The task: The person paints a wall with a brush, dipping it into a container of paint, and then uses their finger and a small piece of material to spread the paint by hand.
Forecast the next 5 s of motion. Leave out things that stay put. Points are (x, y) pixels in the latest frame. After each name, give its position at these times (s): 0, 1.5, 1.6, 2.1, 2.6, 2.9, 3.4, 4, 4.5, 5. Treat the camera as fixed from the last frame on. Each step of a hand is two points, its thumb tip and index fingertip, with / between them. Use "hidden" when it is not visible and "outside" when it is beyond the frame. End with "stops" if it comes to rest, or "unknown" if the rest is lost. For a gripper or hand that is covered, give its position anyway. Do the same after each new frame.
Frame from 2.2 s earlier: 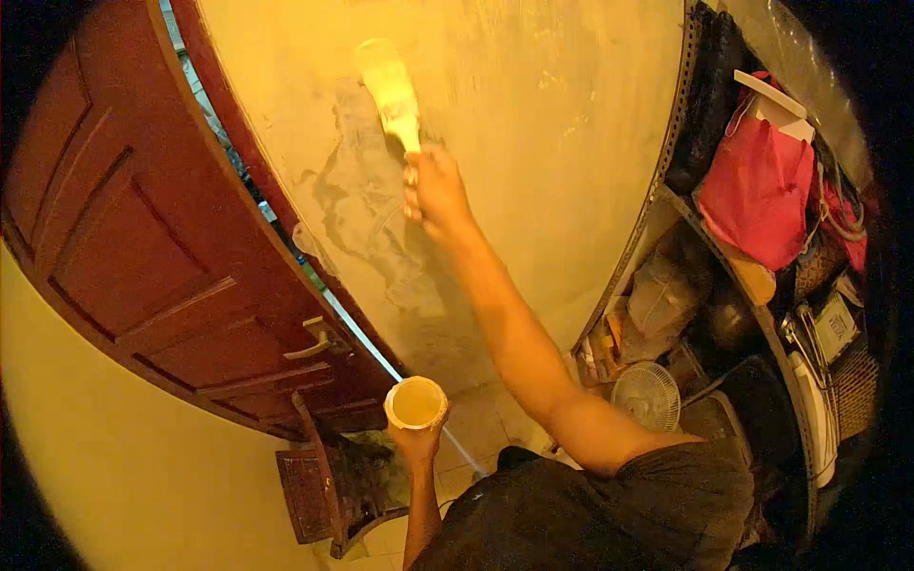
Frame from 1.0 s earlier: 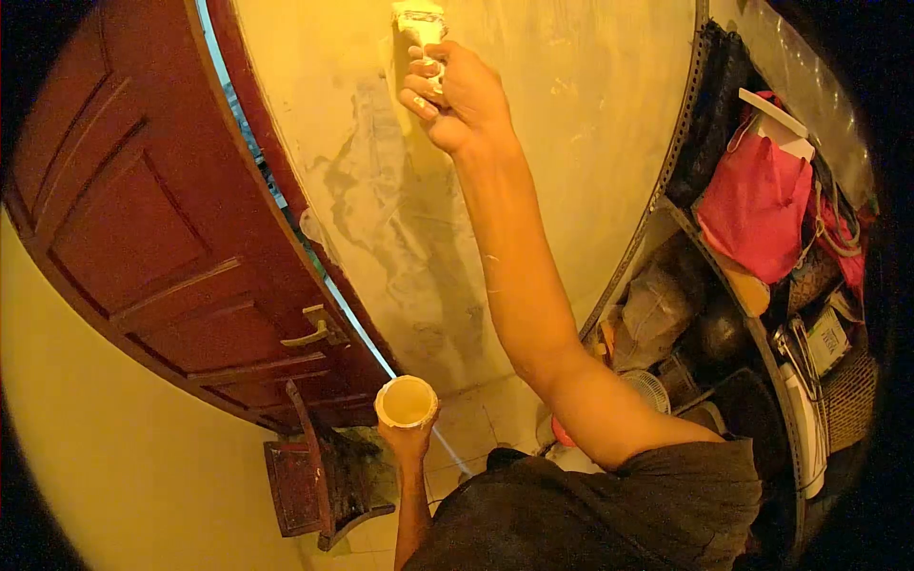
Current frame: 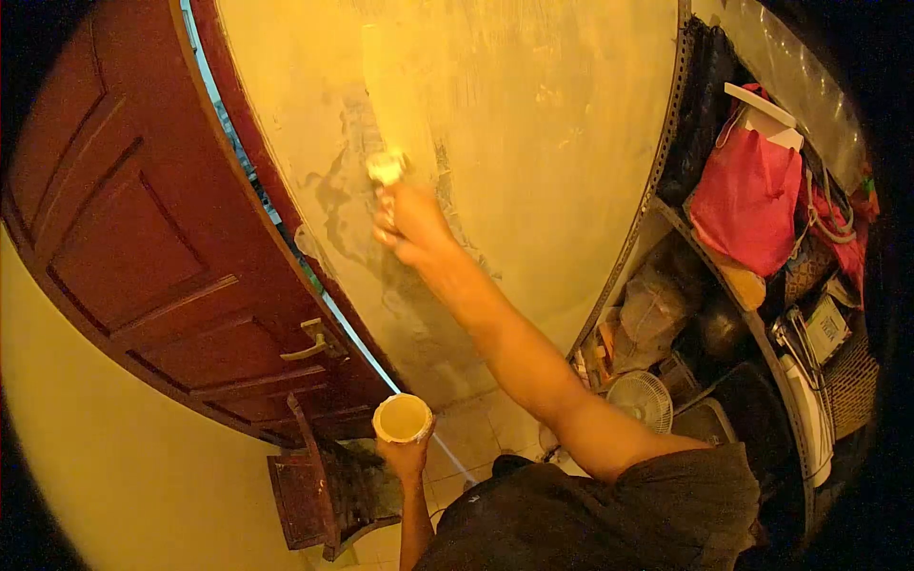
paintbrush: (386, 174) (348, 64) (354, 44) (391, 172) (388, 200) (341, 57) (390, 8) (428, 155) (445, 187) (438, 180)
right hand: (383, 186)/(386, 192) (353, 68)/(352, 69) (346, 36)/(336, 42) (399, 197)/(389, 203) (386, 215)/(388, 219) (340, 56)/(348, 60) (407, 19)/(400, 31) (469, 202)/(451, 204) (484, 235)/(470, 231) (478, 229)/(469, 224)

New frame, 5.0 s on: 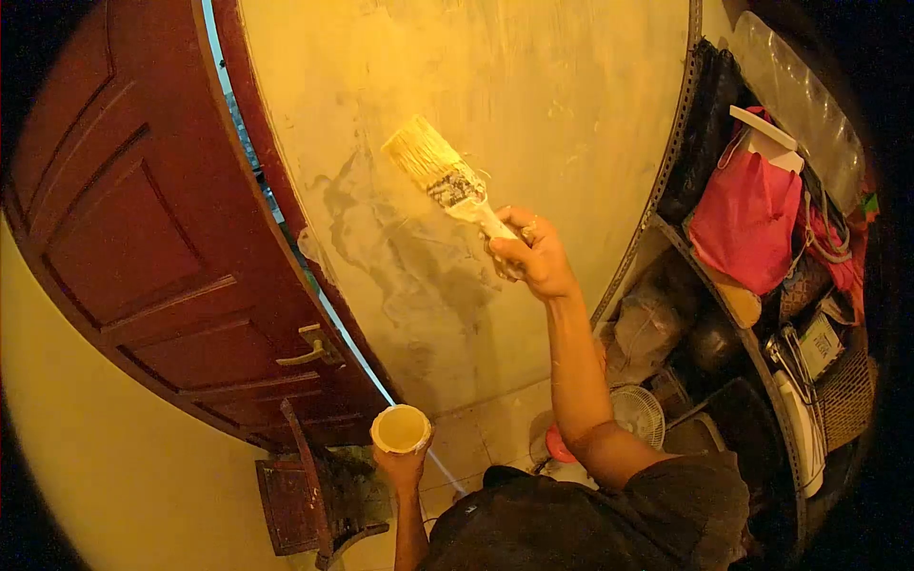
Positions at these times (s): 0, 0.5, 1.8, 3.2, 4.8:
paintbrush: (456, 190) (396, 56) (359, 71) (401, 184) hidden
small round paint container: (401, 431) (413, 401) (380, 419) (388, 422) (395, 424)
left hand: (432, 431)/(391, 416) (440, 405)/(407, 387) (407, 427)/(376, 406) (415, 431)/(383, 409) (422, 435)/(392, 410)
right hand: (494, 241)/(483, 236) (431, 100)/(414, 65) (395, 101)/(393, 90) (440, 196)/(440, 190) outside

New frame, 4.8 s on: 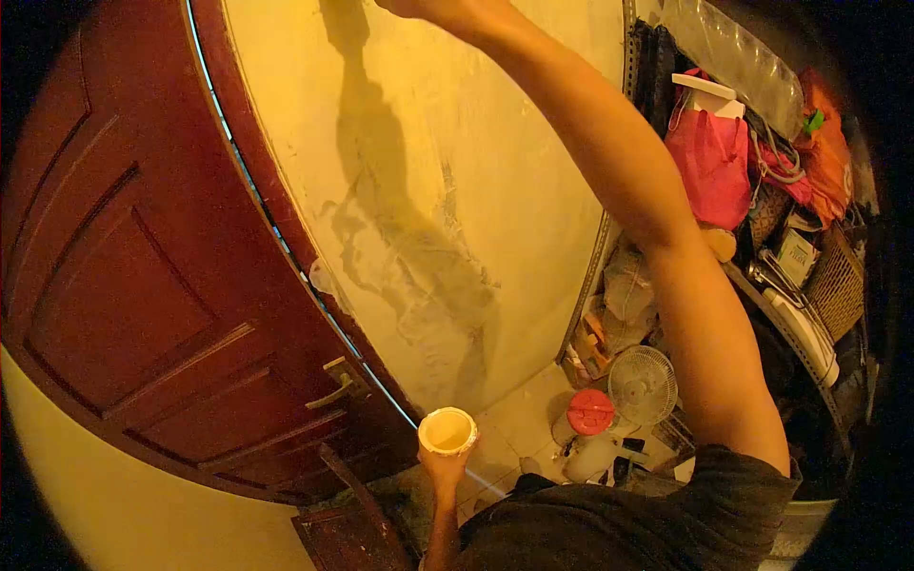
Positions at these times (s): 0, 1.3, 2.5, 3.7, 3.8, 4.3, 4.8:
paintbrush: hidden hidden hidden hidden (415, 11) (450, 106) hidden
right hand: outside outside outside outside (449, 35)/(448, 32) (483, 97)/(472, 92) outside

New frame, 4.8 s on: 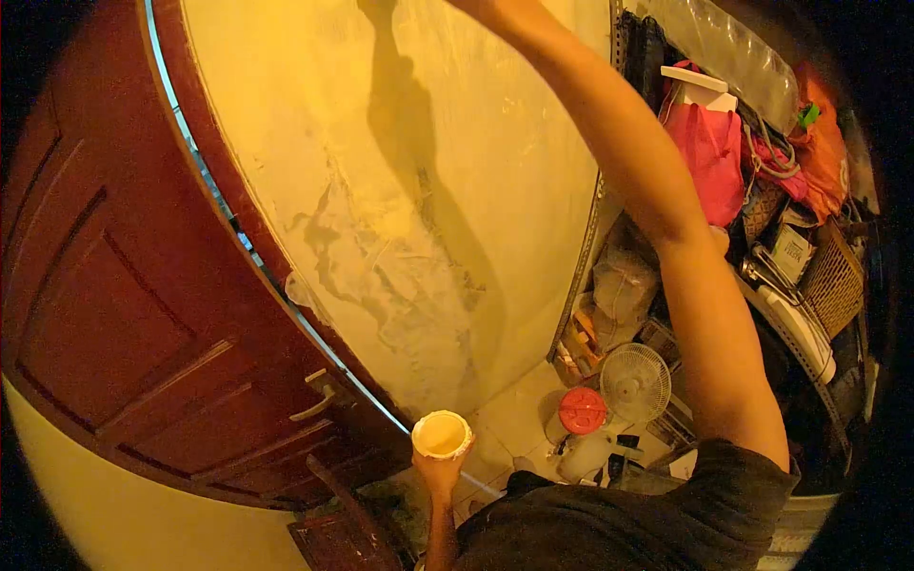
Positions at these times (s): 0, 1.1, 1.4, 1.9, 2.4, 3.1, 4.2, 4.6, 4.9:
paintbrush: hidden (471, 260) (456, 201) (436, 133) (468, 278) outside (447, 207) (439, 87) (452, 250)
right hand: outside (482, 272)/(482, 286) (467, 214)/(468, 232) (453, 165)/(444, 176) (478, 296)/(476, 303) outside (459, 209)/(461, 216) (464, 121)/(463, 134) (464, 270)/(460, 274)

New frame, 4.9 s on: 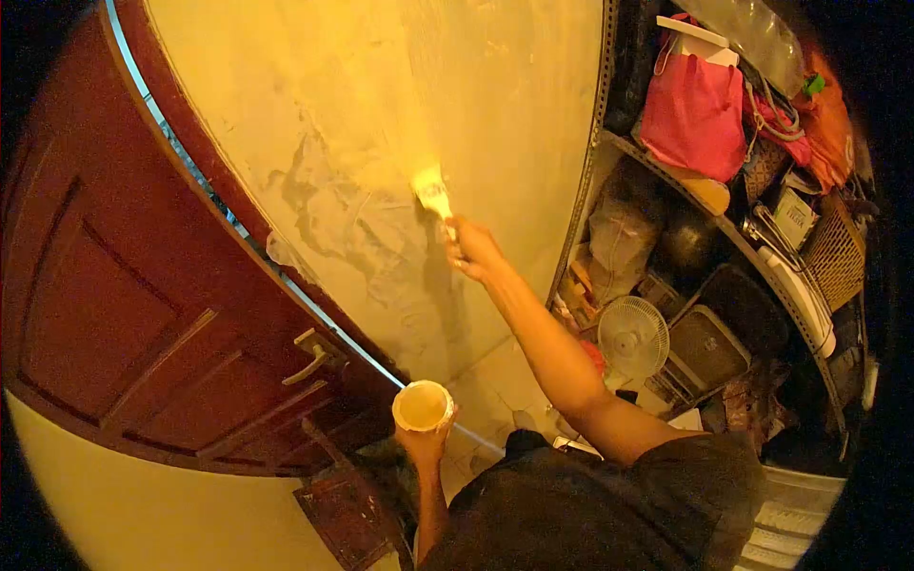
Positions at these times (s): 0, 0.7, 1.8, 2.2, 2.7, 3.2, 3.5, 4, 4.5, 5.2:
paintbrush: (436, 198) (408, 42) (521, 314) (520, 344) (519, 345) (530, 290) (528, 271) (524, 288) (529, 283) (530, 299)
small round paint container: (423, 407) (423, 409) (446, 397) (466, 392) (469, 387) (482, 343) (489, 318) (494, 317) (496, 312) (513, 316)
left hand: (456, 408)/(411, 392) (454, 409)/(409, 393) (472, 406)/(436, 381) (494, 404)/(459, 373) (496, 398)/(463, 372) (508, 350)/(479, 331) (515, 321)/(488, 311) (521, 314)/(490, 303) (523, 312)/(491, 298) (535, 320)/(504, 300)
right hand: (449, 219)/(444, 223) (419, 64)/(419, 72) (545, 341)/(542, 347) (550, 362)/(547, 362) (550, 358)/(546, 363) (557, 301)/(551, 305) (566, 271)/(560, 269) (559, 275)/(548, 270) (563, 270)/(557, 269) (550, 291)/(548, 282)

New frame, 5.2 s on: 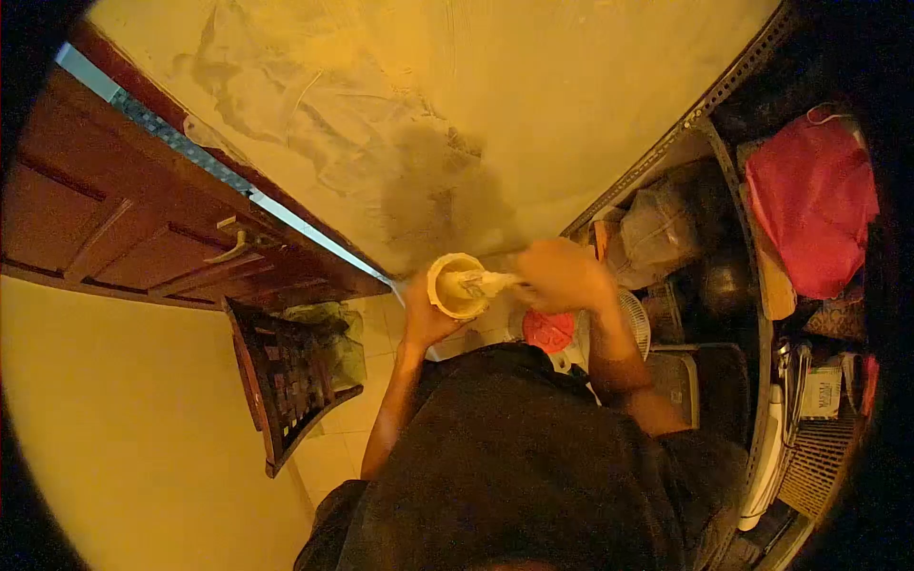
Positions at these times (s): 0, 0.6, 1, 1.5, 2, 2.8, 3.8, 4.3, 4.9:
paintbrush: (483, 284) (411, 297) (398, 300) (400, 299) (394, 304) (394, 301) (375, 308) stops
small round paint container: (458, 287) (410, 310) (398, 312) (401, 312) (391, 317) (393, 315) (375, 322) stops
left hand: (482, 304)/(457, 262) (439, 326)/(406, 291) (425, 325)/(388, 292) (428, 326)/(394, 292) (423, 329)/(383, 297) (424, 331)/(385, 297) (405, 333)/(366, 302) stops
right hand: (512, 289)/(518, 274) (393, 174)/(360, 137) (410, 188)/(385, 152) (402, 186)/(372, 149) (352, 152)/(323, 108) (338, 156)/(307, 114) (306, 178)/(282, 151) (303, 179)/(273, 145) (305, 174)/(268, 137)

